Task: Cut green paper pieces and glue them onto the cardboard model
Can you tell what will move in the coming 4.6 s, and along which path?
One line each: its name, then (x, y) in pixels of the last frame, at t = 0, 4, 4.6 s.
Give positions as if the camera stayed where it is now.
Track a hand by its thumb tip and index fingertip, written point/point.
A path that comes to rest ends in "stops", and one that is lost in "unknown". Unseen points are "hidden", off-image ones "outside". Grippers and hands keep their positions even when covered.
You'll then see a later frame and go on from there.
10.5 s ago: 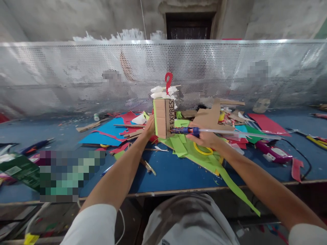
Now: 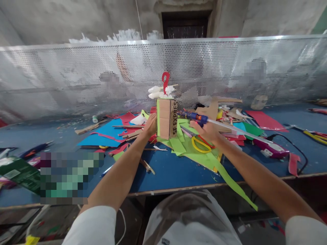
cardboard model partly covered in green paper: (166, 119) hidden (153, 116)
blue hot glue gun: (197, 118) (202, 122) (201, 122)
right hand: (191, 121)/(196, 123) (201, 128)/(208, 129) (175, 135)/(174, 130)

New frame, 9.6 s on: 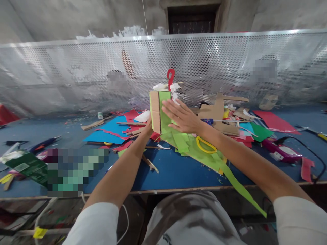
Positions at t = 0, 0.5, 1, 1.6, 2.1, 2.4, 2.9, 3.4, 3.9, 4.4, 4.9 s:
cardboard model partly covered in green paper: hidden hidden (168, 102) (167, 100) (170, 103) (176, 107) (178, 111) (175, 115) (179, 116) stops
small green paper piece: (166, 112) (171, 92) (176, 102) hidden hidden hidden hidden hidden hidden hidden hidden
right hand: (169, 126)/(160, 110) (167, 122)/(168, 95) (185, 104)/(180, 82) (175, 107)/(175, 95) (182, 102)/(183, 101) (180, 106)/(182, 104) (182, 112)/(183, 105) (178, 116)/(179, 108) (182, 107)/(183, 99) (186, 101)/(186, 103) (185, 102)/(184, 103)

